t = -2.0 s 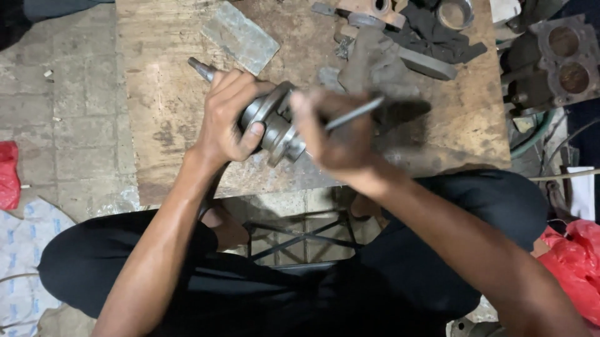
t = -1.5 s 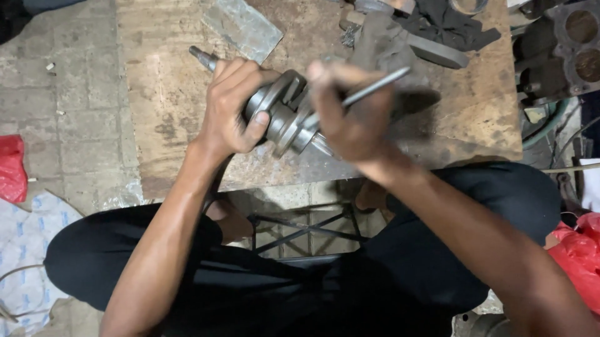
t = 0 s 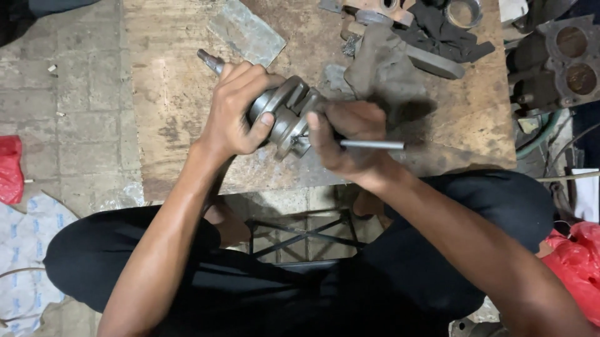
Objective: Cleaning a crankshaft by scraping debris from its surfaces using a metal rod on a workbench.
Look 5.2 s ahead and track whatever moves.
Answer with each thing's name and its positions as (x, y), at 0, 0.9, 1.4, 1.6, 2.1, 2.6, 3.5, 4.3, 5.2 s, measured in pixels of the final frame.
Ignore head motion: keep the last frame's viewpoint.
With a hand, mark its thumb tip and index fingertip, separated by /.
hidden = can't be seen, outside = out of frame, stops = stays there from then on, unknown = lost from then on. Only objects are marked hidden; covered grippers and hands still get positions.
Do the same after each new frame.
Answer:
thin metal scraping rod: (349, 143) (362, 115) (364, 113) (358, 127) (364, 111) (355, 111) (368, 93) (356, 96) (365, 91)
right hand: (311, 117)/(329, 139) (322, 91)/(329, 127) (326, 90)/(324, 123) (316, 104)/(323, 137) (326, 83)/(326, 122) (317, 87)/(318, 122) (346, 67)/(341, 98) (352, 61)/(329, 99) (362, 59)/(340, 103)

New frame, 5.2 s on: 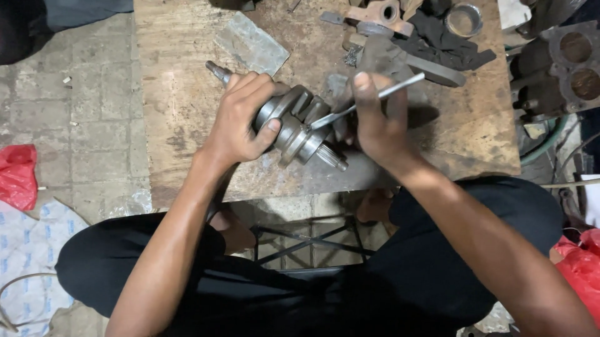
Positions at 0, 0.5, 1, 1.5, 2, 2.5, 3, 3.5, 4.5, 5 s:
thin metal scraping rod: (367, 101) (362, 120) (381, 111) (378, 111) (351, 143) (372, 121) (350, 149) (366, 116) (372, 132) (386, 103)
right hand: (363, 70)/(343, 112) (351, 86)/(341, 120) (363, 82)/(351, 122) (357, 90)/(357, 131) (318, 126)/(326, 155) (340, 96)/(343, 120) (353, 90)/(360, 124) (341, 101)/(346, 130) (344, 114)/(354, 140) (370, 74)/(353, 111)

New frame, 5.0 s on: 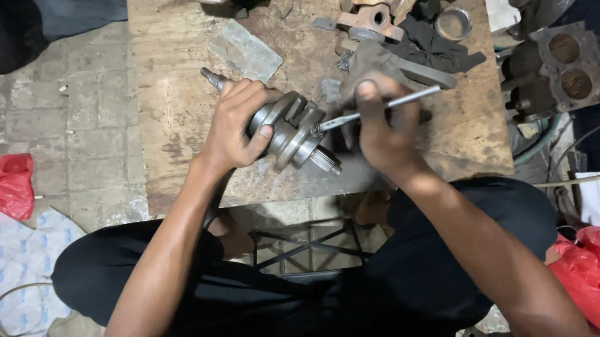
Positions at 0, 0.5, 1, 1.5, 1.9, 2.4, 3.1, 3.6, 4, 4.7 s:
thin metal scraping rod: (378, 108) (367, 126) (359, 116) (365, 117) (367, 109) (348, 134) (355, 124) (362, 110) (358, 115) (352, 117)
left hand: (271, 132)/(281, 104) (273, 132)/(283, 104) (273, 130)/(282, 104) (274, 130)/(283, 105) (270, 132)/(282, 103) (268, 136)/(281, 105) (265, 138)/(279, 106) (259, 146)/(277, 109) (261, 142)/(278, 108) (262, 139)/(279, 106)
right hand: (361, 80)/(346, 116) (342, 119)/(329, 132) (339, 103)/(336, 123) (337, 101)/(331, 123) (339, 100)/(336, 118) (313, 124)/(308, 143) (325, 113)/(322, 136) (339, 96)/(339, 120) (330, 103)/(329, 133) (333, 107)/(330, 135)

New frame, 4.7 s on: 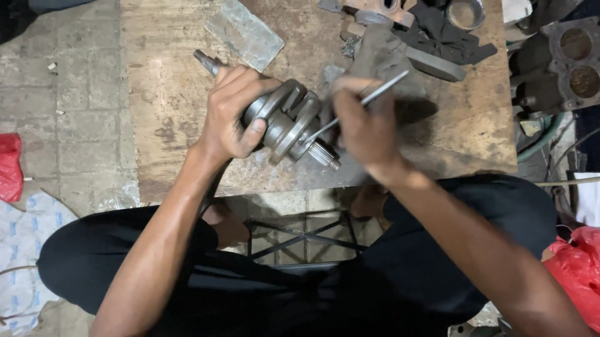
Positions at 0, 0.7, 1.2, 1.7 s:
thin metal scraping rod: (356, 107) (355, 111) (362, 102) (369, 102)
right hand: (337, 95)/(333, 124) (320, 104)/(318, 126) (342, 92)/(336, 117) (352, 85)/(345, 105)

